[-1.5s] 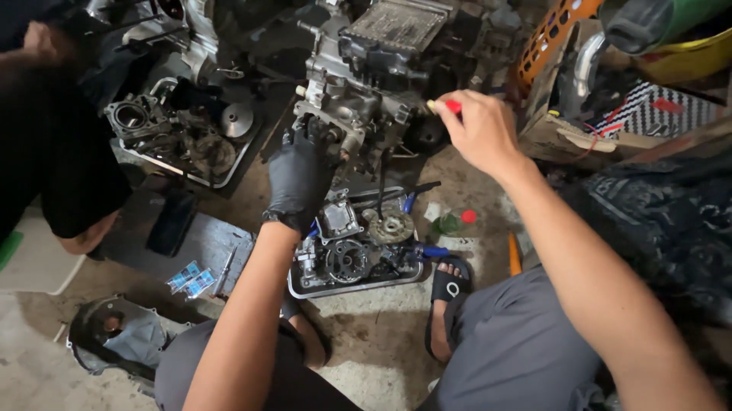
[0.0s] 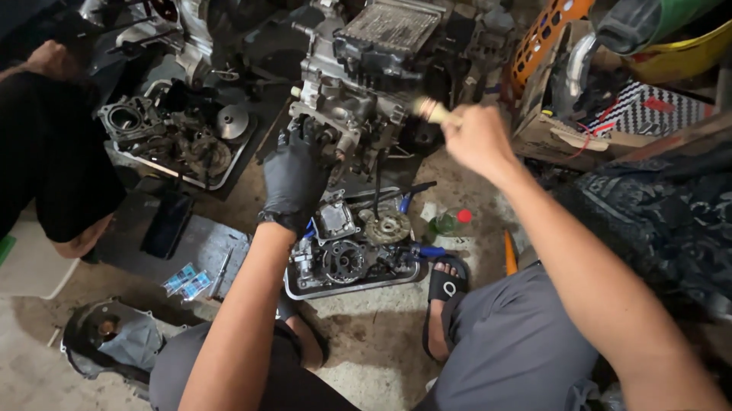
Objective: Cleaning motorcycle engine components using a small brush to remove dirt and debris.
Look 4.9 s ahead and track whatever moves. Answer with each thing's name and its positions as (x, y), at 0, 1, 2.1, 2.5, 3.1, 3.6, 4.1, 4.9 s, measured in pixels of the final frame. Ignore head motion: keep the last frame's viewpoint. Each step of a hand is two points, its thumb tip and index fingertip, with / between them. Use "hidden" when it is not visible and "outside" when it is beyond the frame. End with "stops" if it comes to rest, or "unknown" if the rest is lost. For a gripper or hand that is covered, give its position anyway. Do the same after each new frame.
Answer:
small wooden-handled paintbrush: (436, 112) (434, 112) (440, 110) (428, 128) (437, 114) (432, 123) (432, 123) (424, 145)
right hand: (443, 133)/(442, 131) (443, 128)/(442, 126) (452, 126)/(448, 120) (444, 142)/(441, 138) (447, 128)/(447, 126) (444, 137)/(441, 133) (442, 138)/(439, 133) (438, 157)/(432, 154)

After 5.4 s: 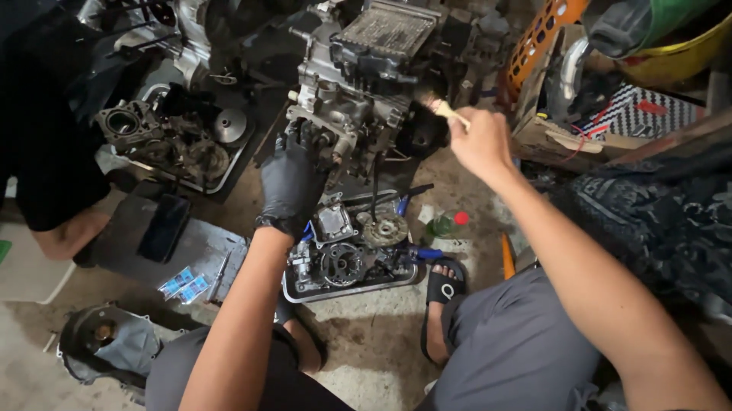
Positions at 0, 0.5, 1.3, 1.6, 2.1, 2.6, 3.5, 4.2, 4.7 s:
small wooden-handled paintbrush: (443, 108) (417, 149) (438, 114) (428, 140) (434, 119) (427, 136) (427, 133) (432, 126) (430, 125)
right hand: (450, 125)/(446, 120) (433, 158)/(429, 155) (449, 128)/(445, 129) (445, 145)/(444, 146) (447, 129)/(447, 129) (445, 144)/(443, 140) (446, 142)/(443, 137) stops

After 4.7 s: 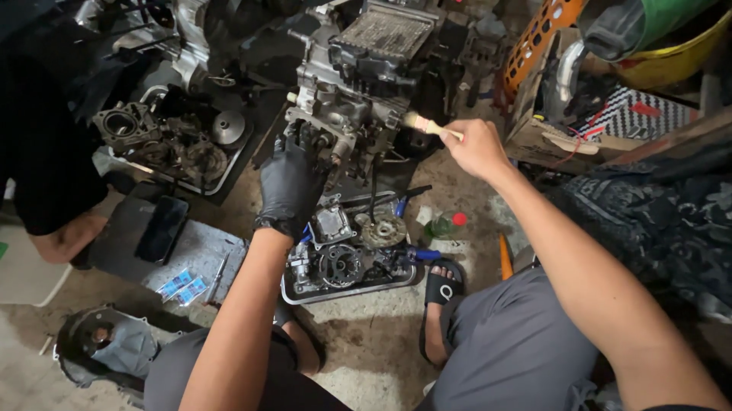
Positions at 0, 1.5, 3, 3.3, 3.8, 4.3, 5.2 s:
small wooden-handled paintbrush: (429, 126) (450, 103) (427, 122) (412, 146) (422, 128) (413, 140) (410, 134)
right hand: (445, 137)/(442, 135) (459, 115)/(457, 116) (440, 136)/(436, 132) (429, 155)/(424, 150) (421, 154)/(417, 151) (426, 151)/(421, 150) (424, 148)/(430, 148)

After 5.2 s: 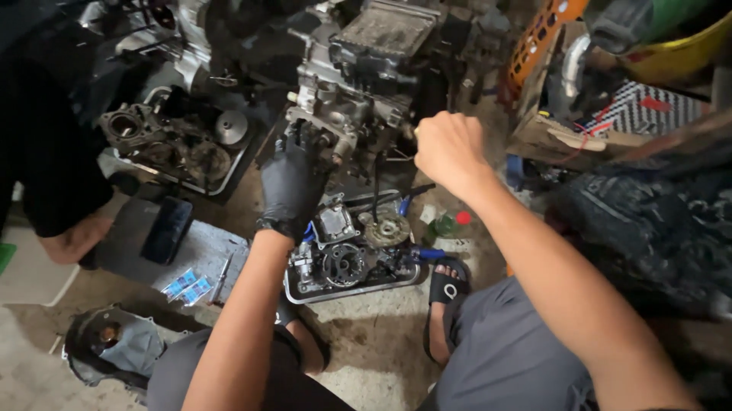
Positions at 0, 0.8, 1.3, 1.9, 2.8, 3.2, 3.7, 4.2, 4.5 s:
small wooden-handled paintbrush: (413, 132) (394, 118) (399, 123) (416, 114) (398, 121) (422, 121) (420, 146) (441, 97) (426, 127)
right hand: (427, 146)/(433, 147) (402, 126)/(403, 120) (404, 131)/(410, 129) (420, 120)/(423, 115) (406, 136)/(406, 132) (438, 135)/(434, 126) (437, 153)/(431, 151) (457, 111)/(453, 105) (441, 136)/(439, 132)

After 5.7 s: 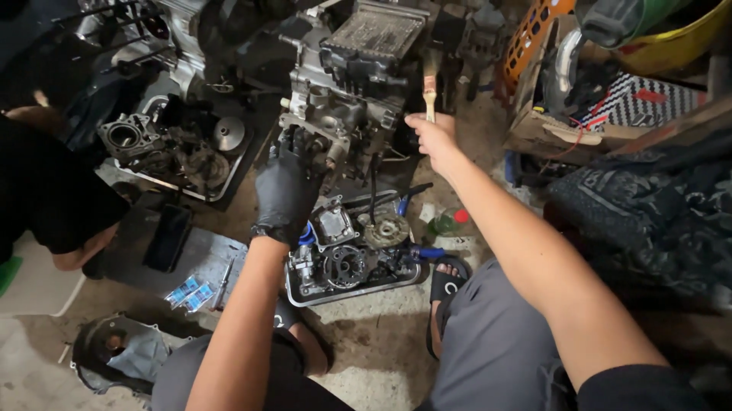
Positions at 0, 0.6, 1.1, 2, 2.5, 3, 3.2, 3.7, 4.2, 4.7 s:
small wooden-handled paintbrush: (430, 91) (420, 102) (418, 103) (418, 104) (417, 104) (418, 105) (418, 104) (423, 104) (442, 105) (424, 120)
right hand: (408, 118)/(410, 119) (399, 121)/(404, 125) (401, 116)/(402, 127) (400, 117)/(403, 127) (400, 118)/(405, 127) (405, 116)/(403, 127) (400, 118)/(406, 126) (406, 119)/(414, 125) (420, 115)/(423, 123) (400, 135)/(402, 133)

